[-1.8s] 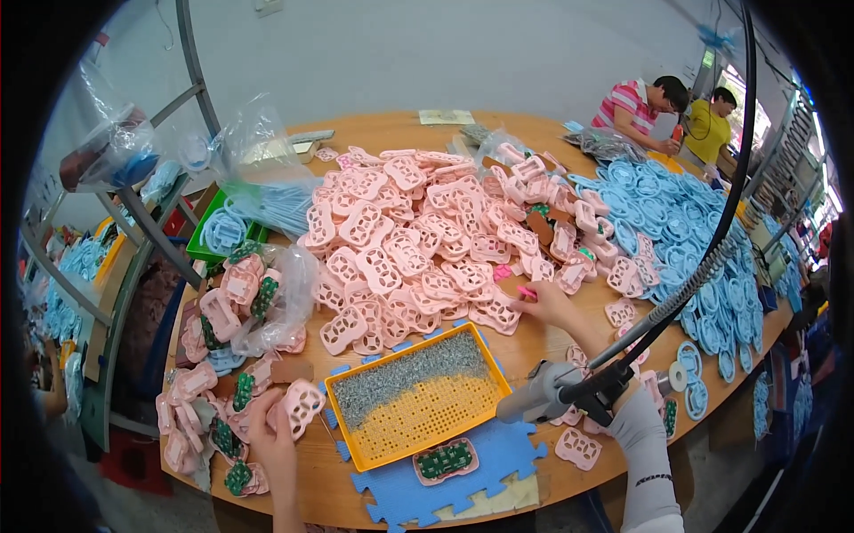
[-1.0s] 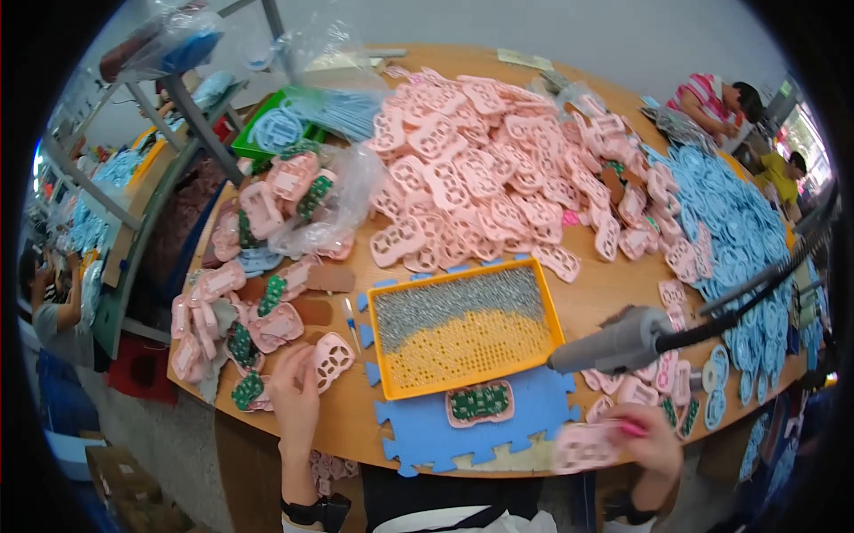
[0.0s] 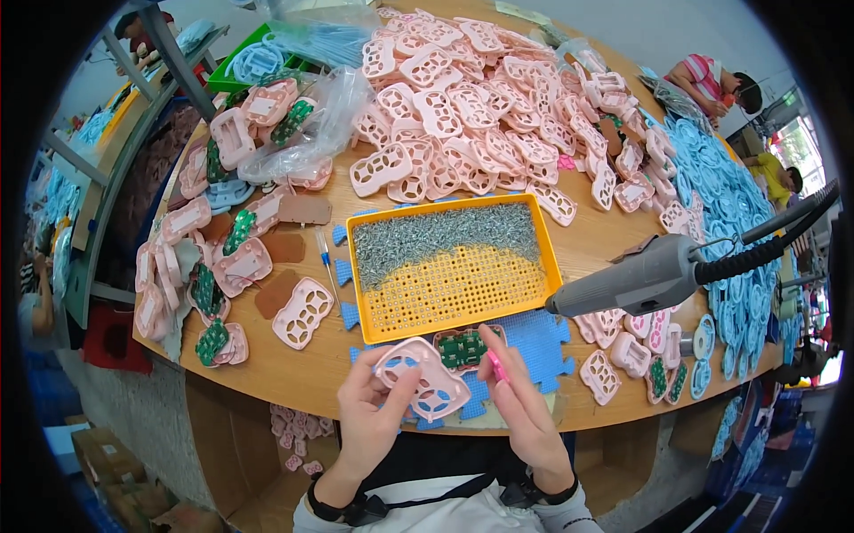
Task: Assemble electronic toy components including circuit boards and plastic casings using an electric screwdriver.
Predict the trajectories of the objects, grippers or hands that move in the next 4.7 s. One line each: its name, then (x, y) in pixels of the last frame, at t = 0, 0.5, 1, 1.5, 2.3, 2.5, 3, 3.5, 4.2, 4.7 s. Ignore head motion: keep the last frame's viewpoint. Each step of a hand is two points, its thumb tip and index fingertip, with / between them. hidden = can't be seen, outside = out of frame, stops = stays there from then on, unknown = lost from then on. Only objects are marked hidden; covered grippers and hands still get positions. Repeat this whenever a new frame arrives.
pink perforated front shell: (422, 378) (443, 398) (425, 374) (430, 394) (464, 399) (472, 402) (467, 403) (474, 436) (517, 413) (530, 407)
bright pink button pad: (498, 365) (471, 382) (487, 391) (458, 415) (466, 394) (468, 401) (466, 401) (474, 433) (517, 408) (530, 402)
left hand: (415, 379)/(400, 356) (456, 412)/(426, 334) (433, 390)/(387, 324) (422, 399)/(418, 357) (463, 416)/(467, 374) (467, 420)/(474, 386) (447, 410)/(454, 394) (462, 439)/(464, 422) (441, 411)/(428, 367) (451, 386)/(443, 338)
right hand: (491, 389)/(483, 334) (478, 386)/(476, 350) (493, 392)/(500, 358) (474, 414)/(469, 387) (481, 385)/(486, 352) (487, 396)/(490, 366) (490, 395)/(497, 375) (492, 436)/(499, 409) (522, 456)/(517, 377) (539, 446)/(528, 370)

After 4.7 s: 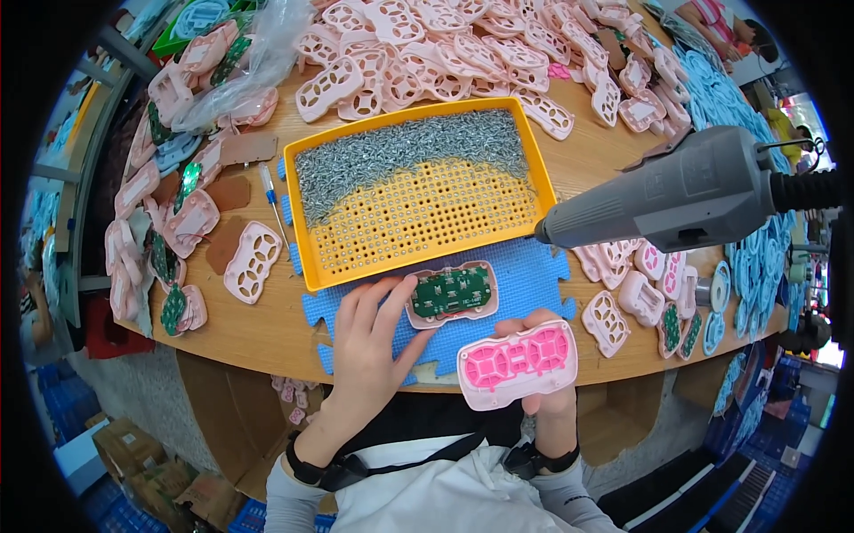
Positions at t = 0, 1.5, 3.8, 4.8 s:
pink perforated front shell: (516, 365) (494, 359) (443, 355) (470, 373)
bright pink button pad: (516, 358) (487, 353) hidden (461, 370)
pink casing with circuit board: (451, 293) (501, 374) (461, 366) (472, 393)
left hand: (425, 335)/(407, 278) (460, 407)/(481, 317) (440, 392)/(450, 338) (438, 409)/(412, 365)
right hand: (527, 417)/(516, 316) (463, 399)/(473, 310) (444, 395)/(442, 317) (516, 413)/(497, 366)

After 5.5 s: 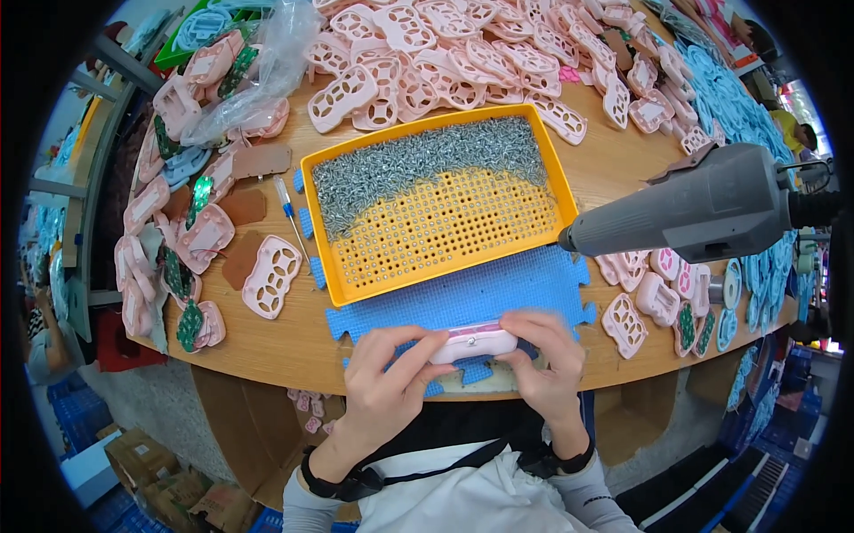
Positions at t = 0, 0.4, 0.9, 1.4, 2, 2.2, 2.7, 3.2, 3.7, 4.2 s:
pink perforated front shell: (471, 332) (468, 328) (470, 326) (465, 330) (469, 335) (469, 336) (468, 339) (469, 339) (469, 337) (444, 343)
bright pink button pad: (472, 329) (467, 327) (471, 322) (465, 329) (469, 335) (469, 336) (468, 340) (469, 339) (469, 338) (448, 342)
pink casing with circuit board: (472, 346) (470, 344) (472, 338) (468, 346) (472, 353) (472, 354) (471, 357) (472, 357) (473, 354) (450, 368)
left hand: (448, 368)/(436, 338) (453, 367)/(451, 335) (447, 362)/(446, 325) (441, 361)/(425, 308) (436, 360)/(429, 339) (437, 364)/(429, 342) (438, 365)/(425, 341) (441, 365)/(426, 339) (437, 366)/(435, 339) (442, 386)/(429, 348)
right hand: (500, 350)/(508, 322) (488, 356)/(482, 329) (490, 351)/(494, 319) (496, 350)/(506, 319) (497, 353)/(507, 329) (499, 353)/(507, 330) (500, 352)/(505, 332) (500, 353)/(507, 331) (495, 350)/(505, 326) (468, 363)/(460, 319)

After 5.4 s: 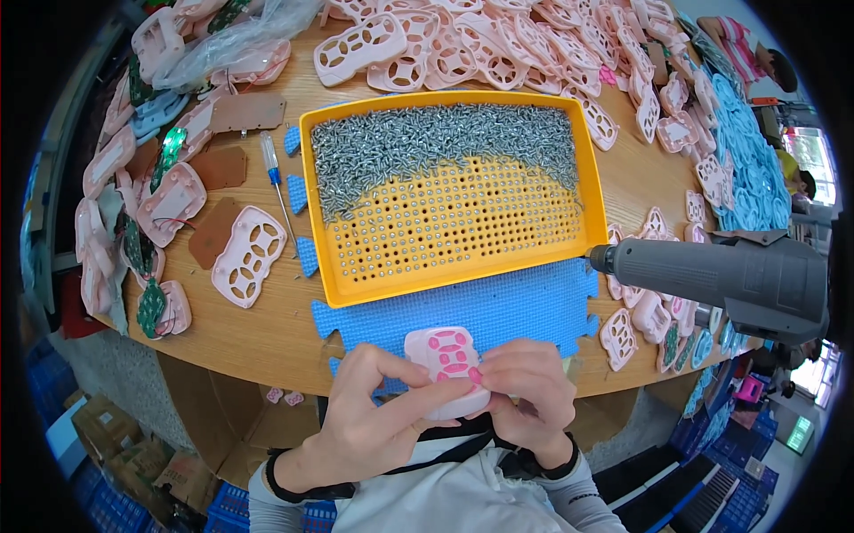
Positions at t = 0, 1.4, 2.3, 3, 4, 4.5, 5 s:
pink perforated front shell: (446, 360) (450, 363) (436, 311) hidden hidden hidden hidden
bright pink button pad: (451, 358) (452, 361) (440, 304) hidden hidden hidden hidden
pink casing with circuit board: (451, 394) (456, 397) (421, 344) hidden hidden hidden hidden
left hand: (435, 411)/(456, 384) (440, 404)/(437, 390) (356, 269)/(349, 201) unknown
right hand: (467, 395)/(486, 376) (456, 413)/(466, 376) (524, 333)/(495, 236) unknown

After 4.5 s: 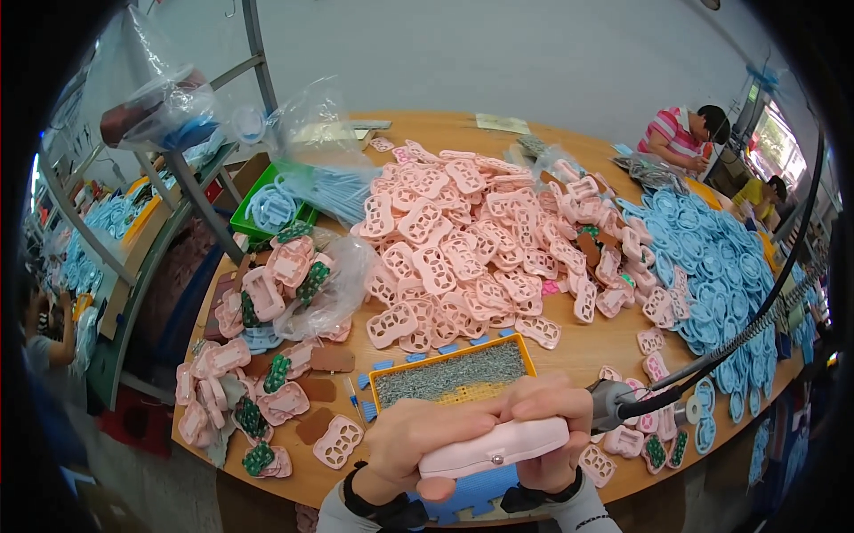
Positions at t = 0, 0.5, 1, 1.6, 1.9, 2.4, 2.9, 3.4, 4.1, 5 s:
pink perforated front shell: (494, 434) (478, 401) (483, 429) (494, 420) (501, 382) (457, 376) (457, 365) (444, 373) (468, 379) (475, 384)
pink casing with circuit board: (495, 450) (480, 414) (486, 440) (495, 436) (497, 400) (447, 370) (448, 357) (440, 358) (457, 366) (473, 395)
left hand: (456, 505)/(481, 412) (447, 433)/(464, 385) (448, 461)/(480, 406) (487, 484)/(497, 397) (523, 436)/(505, 360) (446, 382)/(437, 340) (428, 367)/(437, 334) (408, 359)/(425, 331) (442, 362)/(454, 340) (485, 421)/(479, 352)
right hand: (580, 447)/(514, 405) (563, 407)/(505, 377) (451, 461)/(484, 406) (490, 463)/(523, 410) (514, 416)/(516, 366) (455, 385)/(453, 335) (455, 380)/(454, 321) (459, 382)/(451, 324) (480, 382)/(463, 339) (476, 411)/(482, 332)

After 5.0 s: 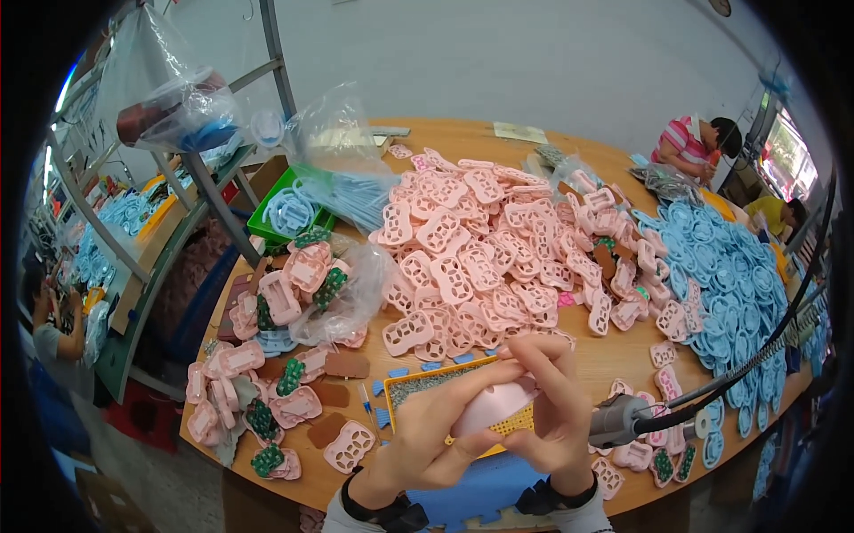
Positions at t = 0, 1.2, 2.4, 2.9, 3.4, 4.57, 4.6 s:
pink perforated front shell: (496, 397) (515, 410) (509, 377) (502, 385) (485, 420) (494, 431) (490, 422)
pink casing with circuit board: (494, 408) (509, 423) (499, 360) (489, 380) (476, 414) (494, 440) (491, 431)
left hand: (504, 433)/(501, 365) (522, 458)/(521, 380) (498, 394)/(484, 319) (512, 406)/(478, 337) (485, 447)/(469, 374) (490, 454)/(501, 400) (489, 444)/(501, 395)
right hand: (495, 423)/(505, 345) (487, 434)/(516, 354) (525, 364)/(522, 313) (522, 365)/(488, 333) (470, 421)/(483, 365) (520, 438)/(505, 399) (521, 425)/(506, 391)

